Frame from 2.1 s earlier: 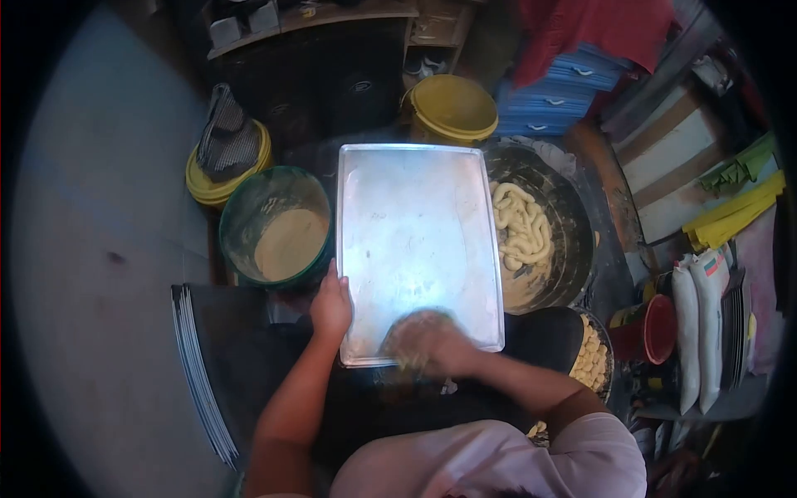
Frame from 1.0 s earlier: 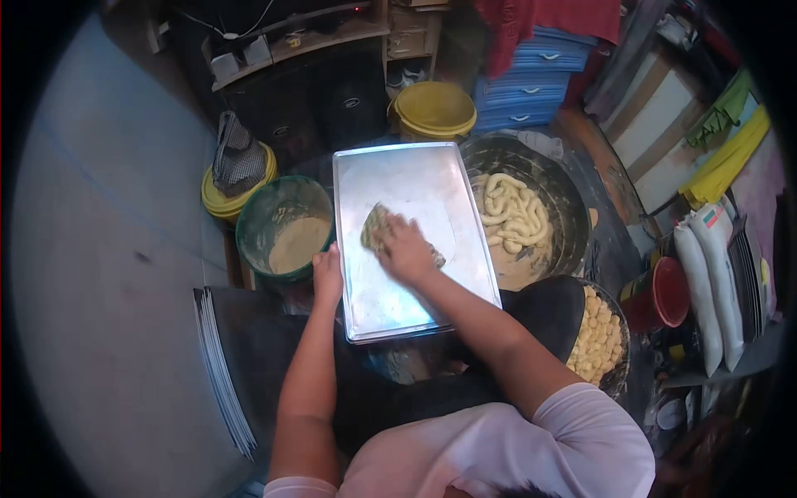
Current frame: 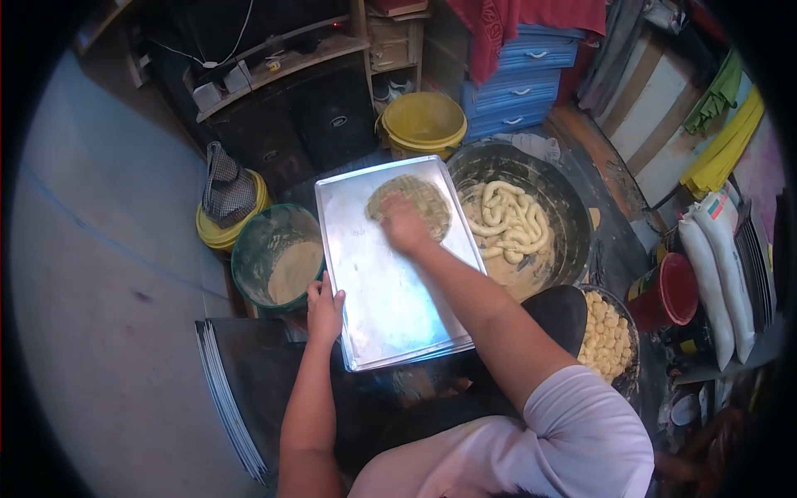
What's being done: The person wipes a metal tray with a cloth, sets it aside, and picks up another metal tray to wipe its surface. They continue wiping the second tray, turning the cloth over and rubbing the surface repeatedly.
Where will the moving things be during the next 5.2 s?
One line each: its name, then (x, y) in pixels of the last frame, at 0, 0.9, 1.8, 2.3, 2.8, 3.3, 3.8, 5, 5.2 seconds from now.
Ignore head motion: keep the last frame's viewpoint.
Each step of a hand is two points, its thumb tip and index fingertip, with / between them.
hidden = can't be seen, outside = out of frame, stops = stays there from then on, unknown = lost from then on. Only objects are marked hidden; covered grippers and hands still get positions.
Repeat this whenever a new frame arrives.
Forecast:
green patterned round cloth: (410, 208) (442, 308) (442, 310) (443, 310) (442, 310) (442, 310) (445, 308) stops
left hand: (341, 292)/(325, 271) (429, 204)/(404, 176) (440, 210)/(406, 178) (438, 208)/(404, 176) (435, 212)/(408, 177) (437, 212)/(409, 178) (445, 210)/(410, 178) (443, 199)/(415, 178) (434, 191)/(411, 175)
right hand: (383, 218)/(385, 200) (430, 350)/(409, 330) stops

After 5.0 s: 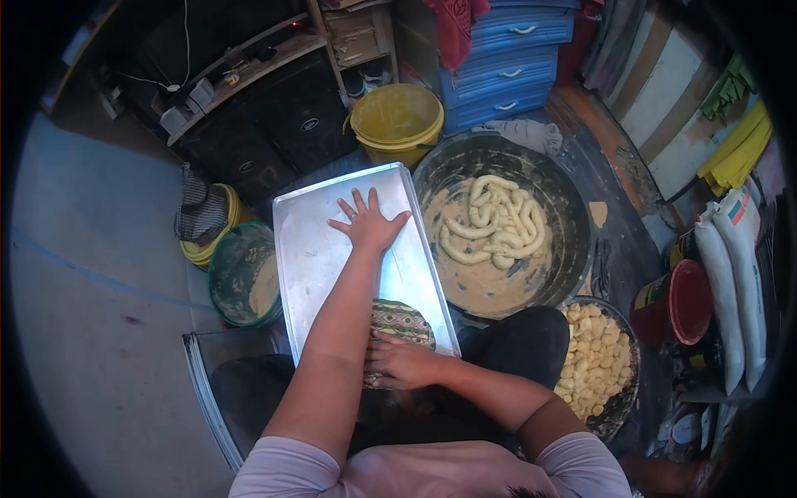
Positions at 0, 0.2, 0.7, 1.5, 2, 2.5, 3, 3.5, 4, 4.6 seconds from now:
green patterned round cloth: (396, 337) (398, 337) (386, 342) (389, 327) (340, 295) (369, 295) (361, 295) (367, 291) stops
left hand: (400, 212)/(371, 189) (392, 204)/(367, 186) (426, 261)/(416, 226) (305, 256)/(282, 239) (308, 353)/(291, 332) (287, 356)/(292, 363) (315, 283)/(288, 255) (307, 251)/(281, 227) (310, 254)/(283, 228) (310, 250)/(290, 231)
right hand: (378, 382)/(359, 364) (378, 381)/(360, 363) (376, 384)/(359, 370) (365, 356)/(359, 318) (317, 302)/(310, 284) (348, 301)/(344, 278) (359, 296)/(358, 268) stops

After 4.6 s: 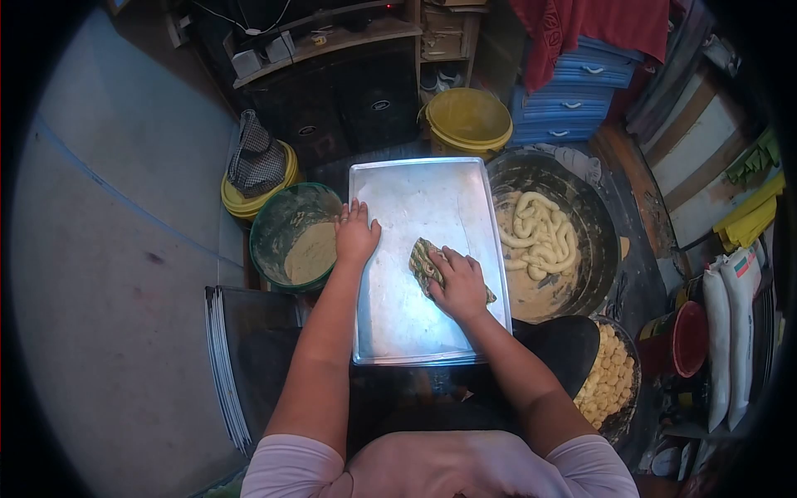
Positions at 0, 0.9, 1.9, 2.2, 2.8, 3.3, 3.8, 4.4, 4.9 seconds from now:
left hand: (381, 222)/(361, 200) (384, 222)/(364, 199) (386, 218)/(362, 197) (379, 216)/(362, 197) (370, 211)/(356, 195) (370, 210)/(356, 195) (372, 199)/(345, 193) (370, 201)/(345, 186) (399, 372)/(410, 350)

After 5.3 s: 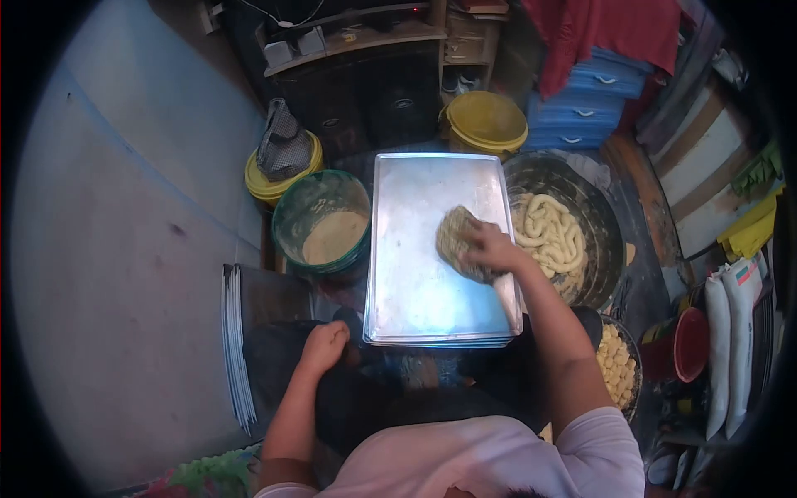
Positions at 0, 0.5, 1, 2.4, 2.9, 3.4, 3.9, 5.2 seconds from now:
green patterned round cloth: (467, 243) (395, 353) (450, 252) (479, 202) (425, 181) (412, 166) (407, 170) (489, 171)
left hand: (341, 329)/(342, 335) (343, 283)/(349, 283) (362, 293)/(364, 302) (386, 271)/(369, 248) (383, 270)/(369, 247) stops
right hand: (463, 257)/(461, 227) (397, 373)/(369, 367) (429, 258)/(431, 237) (472, 202)/(478, 179) (412, 183)/(411, 161) (392, 161)/(396, 143) (386, 172)/(388, 158) (492, 175)/(492, 155)

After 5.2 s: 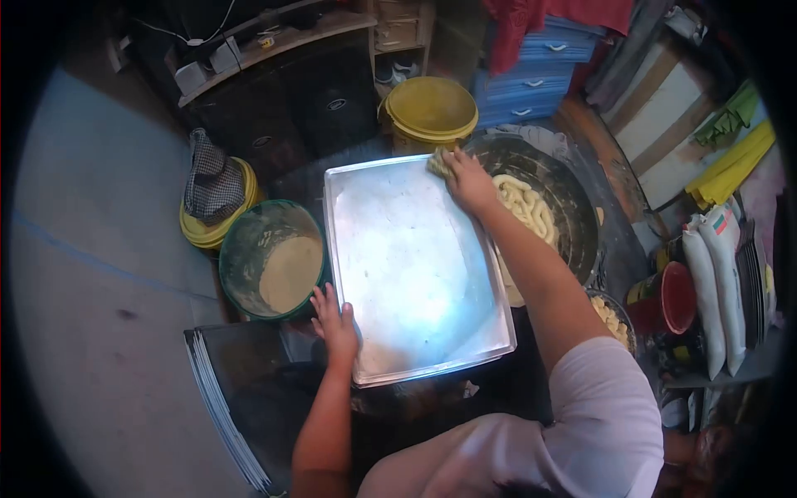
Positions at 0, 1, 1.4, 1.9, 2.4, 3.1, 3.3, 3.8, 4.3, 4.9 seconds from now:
green patterned round cloth: (448, 169) (454, 246) (350, 215) (411, 192) (465, 323) (453, 313) (451, 281) outside outside outside
left hand: (350, 300)/(328, 282) (352, 304)/(332, 281) (351, 306)/(332, 283) (346, 300)/(333, 281) (353, 302)/(330, 281) (343, 302)/(331, 281) (339, 296)/(329, 277) (217, 350)/(212, 322) (334, 331)/(327, 299) (429, 283)/(410, 248)
right hand: (452, 173)/(448, 151) (444, 263)/(441, 235) (337, 228)/(331, 204) (392, 192)/(391, 173) (462, 285)/(467, 263) (458, 310)/(458, 279) (446, 275)/(443, 263) (355, 453)/(325, 419) (379, 372)/(365, 331) (460, 275)/(471, 241)

